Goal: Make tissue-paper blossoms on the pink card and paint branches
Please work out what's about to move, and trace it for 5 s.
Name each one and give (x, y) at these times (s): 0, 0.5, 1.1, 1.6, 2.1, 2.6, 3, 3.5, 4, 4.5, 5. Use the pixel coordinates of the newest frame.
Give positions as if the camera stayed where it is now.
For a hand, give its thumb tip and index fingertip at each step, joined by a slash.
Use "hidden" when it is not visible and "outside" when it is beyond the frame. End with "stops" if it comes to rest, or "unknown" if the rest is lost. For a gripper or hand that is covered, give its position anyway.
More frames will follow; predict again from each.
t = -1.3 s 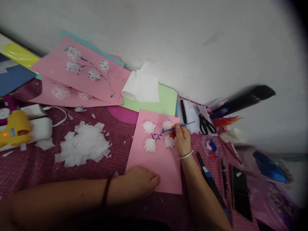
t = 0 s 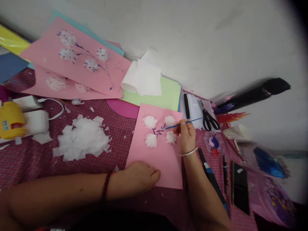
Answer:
thin blue paintbrush: (183, 123) (180, 123) (182, 124) (180, 123) (179, 127) (177, 127) (182, 127) (179, 128) (181, 128) (190, 122) (221, 153)
left hand: (153, 181)/(155, 178) (153, 181)/(156, 178) (153, 182)/(156, 178) (153, 182)/(156, 178) (152, 181)/(156, 179) (152, 180)/(156, 178) (152, 181)/(156, 179) (152, 181)/(156, 178) (152, 181)/(155, 178) (153, 191)/(156, 179) (153, 183)/(155, 179)
right hand: (183, 121)/(178, 124) (179, 121)/(174, 125) (181, 121)/(176, 125) (179, 122)/(175, 126) (175, 125)/(171, 129) (173, 126)/(169, 129) (179, 125)/(174, 128) (175, 127)/(171, 130) (179, 127)/(174, 131) (196, 121)/(189, 121) (238, 157)/(226, 151)

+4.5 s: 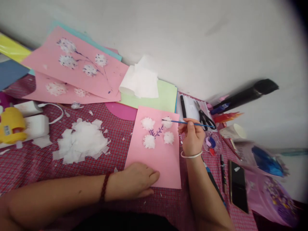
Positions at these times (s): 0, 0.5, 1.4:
thin blue paintbrush: (185, 123) (216, 151) (216, 163)
left hand: (152, 191)/(155, 180) (152, 184)/(154, 179) (141, 179)/(142, 176)
right hand: (191, 121)/(185, 121) (232, 155)/(221, 149) (225, 166)/(217, 161)

